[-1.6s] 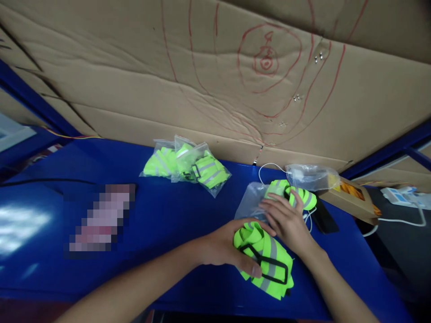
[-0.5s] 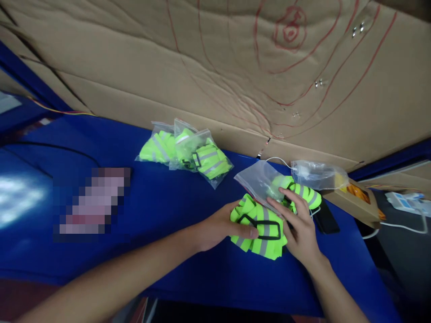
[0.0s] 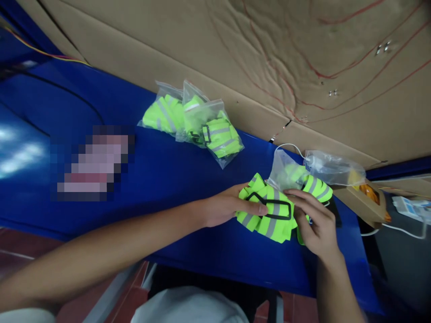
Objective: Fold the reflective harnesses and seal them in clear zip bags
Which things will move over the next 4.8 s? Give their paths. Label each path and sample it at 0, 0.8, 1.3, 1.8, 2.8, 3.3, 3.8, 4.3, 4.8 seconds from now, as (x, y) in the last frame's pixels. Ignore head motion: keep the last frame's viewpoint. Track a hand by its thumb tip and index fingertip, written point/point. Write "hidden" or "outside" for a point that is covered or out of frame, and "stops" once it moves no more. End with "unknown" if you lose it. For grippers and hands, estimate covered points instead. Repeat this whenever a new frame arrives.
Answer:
neon green reflective harness: (267, 210) (270, 237) (271, 217) (278, 249) (265, 202) (252, 186) (243, 177) (236, 188) (238, 196)
clear zip bag: (284, 172) (273, 186) (262, 168) (271, 173) (274, 165) (274, 160) (327, 156) (279, 163) (279, 163)
left hand: (272, 214)/(277, 197) (270, 248)/(289, 218) (273, 231)/(278, 197) (272, 280)/(291, 232) (277, 206)/(260, 182) (262, 181)/(246, 163) (249, 161)/(247, 161) (237, 174)/(240, 172) (234, 180)/(240, 177)
right hand: (295, 210)/(282, 200) (289, 204)/(298, 190) (286, 200)/(291, 193) (290, 215)/(296, 217) (290, 199)/(285, 197) (278, 202)/(273, 197) (337, 185)/(331, 179) (235, 210)/(235, 187) (239, 212)/(239, 193)

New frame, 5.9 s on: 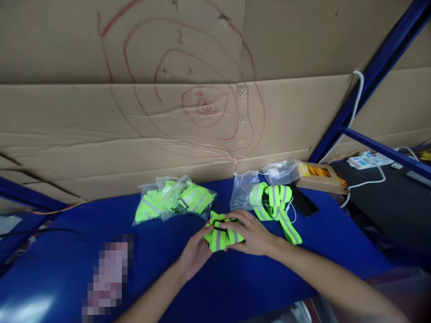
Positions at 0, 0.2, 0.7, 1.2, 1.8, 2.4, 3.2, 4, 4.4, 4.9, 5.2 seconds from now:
neon green reflective harness: (224, 232) (221, 230) (229, 241) (232, 237) (228, 238) (230, 243) (228, 278) (220, 282) (227, 280) (216, 293) (217, 289)
left hand: (214, 226)/(220, 222) (215, 222)/(223, 223) (216, 238)/(229, 230) (229, 245)/(220, 216) (232, 249)/(220, 216) (232, 253)/(224, 221) (233, 282)/(226, 234) (235, 281)/(236, 267) (235, 293)/(239, 272) (227, 289)/(230, 228) (237, 288)/(237, 265)
right hand: (226, 248)/(221, 225) (225, 246)/(220, 224) (232, 236)/(229, 221) (235, 221)/(232, 213) (232, 223)/(233, 209) (230, 246)/(225, 213) (233, 278)/(215, 249) (228, 250)/(221, 231) (227, 239)/(226, 225) (224, 267)/(219, 248) (224, 250)/(225, 245)

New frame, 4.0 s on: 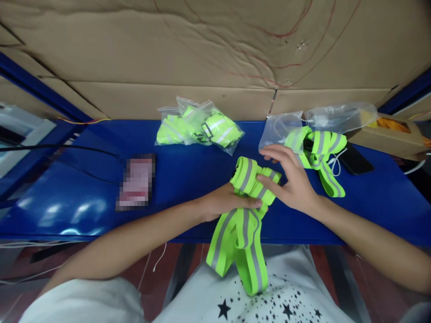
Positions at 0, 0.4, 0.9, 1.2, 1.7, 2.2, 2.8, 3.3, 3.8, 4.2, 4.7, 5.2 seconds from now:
neon green reflective harness: (249, 206) (254, 208) (244, 214) (244, 211) (238, 224) (243, 217) (233, 217) (235, 216) (240, 204) (234, 210) (229, 207) (229, 210)
left hand: (267, 208)/(264, 200) (263, 220)/(268, 205) (258, 212)/(262, 162) (267, 216)/(264, 199) (263, 209)/(267, 189) (265, 213)/(262, 205) (264, 193)/(263, 182) (263, 197)/(263, 175) (261, 208)/(268, 178) (252, 180)/(252, 150) (253, 180)/(244, 143) (251, 171)/(243, 135)
right hand: (262, 178)/(256, 156) (260, 168)/(256, 159) (257, 192)/(252, 174) (259, 176)/(257, 174) (250, 215)/(241, 170) (270, 179)/(257, 162) (265, 186)/(251, 174) (254, 195)/(246, 163) (277, 149)/(277, 142) (270, 164)/(263, 155) (256, 190)/(262, 145) (266, 166)/(261, 138)

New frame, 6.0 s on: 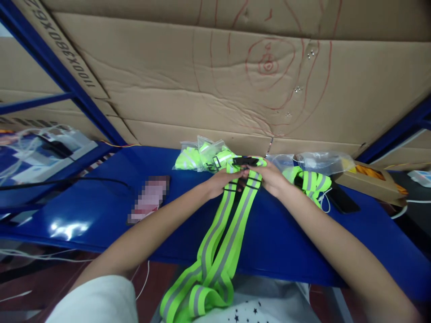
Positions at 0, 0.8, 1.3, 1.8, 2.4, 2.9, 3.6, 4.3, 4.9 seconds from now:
neon green reflective harness: (226, 224) (228, 235) (218, 225) (221, 234) (237, 238) (234, 237) (240, 234) (242, 231) (235, 236)
left hand: (250, 172)/(249, 174) (256, 190)/(253, 179) (248, 180)/(247, 174) (257, 196)/(259, 184) (266, 211)/(269, 209) (262, 194)/(265, 204) (268, 208)/(270, 203) (261, 208)/(268, 204) (245, 215)/(251, 206)
right hand: (245, 164)/(247, 158) (246, 190)/(253, 172) (204, 291)/(199, 266) (243, 205)/(239, 188) (259, 198)/(267, 190) (262, 197)/(245, 186) (257, 191)/(256, 194) (258, 201)/(249, 190) (245, 228)/(241, 197)

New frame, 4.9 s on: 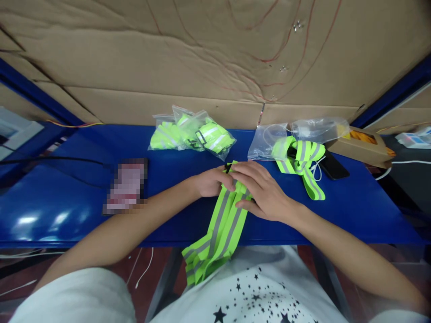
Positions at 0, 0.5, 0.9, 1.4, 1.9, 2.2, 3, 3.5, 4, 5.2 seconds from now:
neon green reflective harness: (226, 215) (232, 213) (232, 204) (240, 199) (247, 191) (248, 189) (243, 175) (247, 177) (249, 173) (249, 168)
left hand: (235, 193)/(241, 183) (237, 198)/(253, 172) (247, 183)/(253, 176) (254, 172)/(254, 168) (248, 174)/(251, 170) (241, 178)/(248, 154) (245, 164)/(238, 145) (250, 166)/(240, 150) (255, 175)/(244, 154) (247, 182)/(243, 134)
right hand: (236, 206)/(229, 175) (240, 191)/(234, 171) (260, 171)/(246, 159) (251, 170)/(248, 147) (250, 169)/(248, 156) (258, 169)/(245, 158) (253, 163)/(236, 165) (238, 186)/(235, 172) (236, 184)/(236, 175) (248, 175)/(239, 166)

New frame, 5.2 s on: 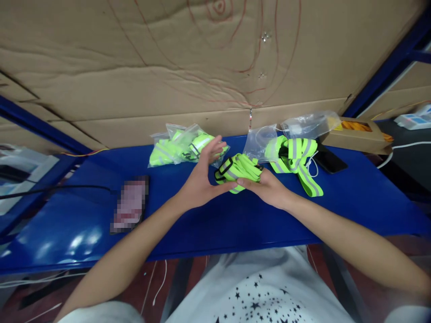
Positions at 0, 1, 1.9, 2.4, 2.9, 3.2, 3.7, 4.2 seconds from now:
neon green reflective harness: (238, 172) (211, 162) (234, 187) (231, 180) (222, 170) (229, 172) (225, 172) (229, 166)
clear zip bag: (259, 143) (259, 143) (236, 156) (233, 141) (238, 130) (250, 147) (230, 136) (222, 128)
left hand: (238, 186)/(227, 141) (220, 160)/(220, 155) (240, 196)/(243, 180) (239, 184)/(236, 168) (229, 171)/(226, 161) (237, 180)/(228, 157) (232, 174)/(224, 163) (230, 182)/(234, 162)
right hand: (237, 179)/(229, 171) (246, 173)/(236, 165) (248, 167)/(245, 163) (252, 169)/(241, 163) (245, 176)/(236, 170) (237, 188)/(232, 181) (237, 182)/(237, 188) (231, 181)/(225, 167)

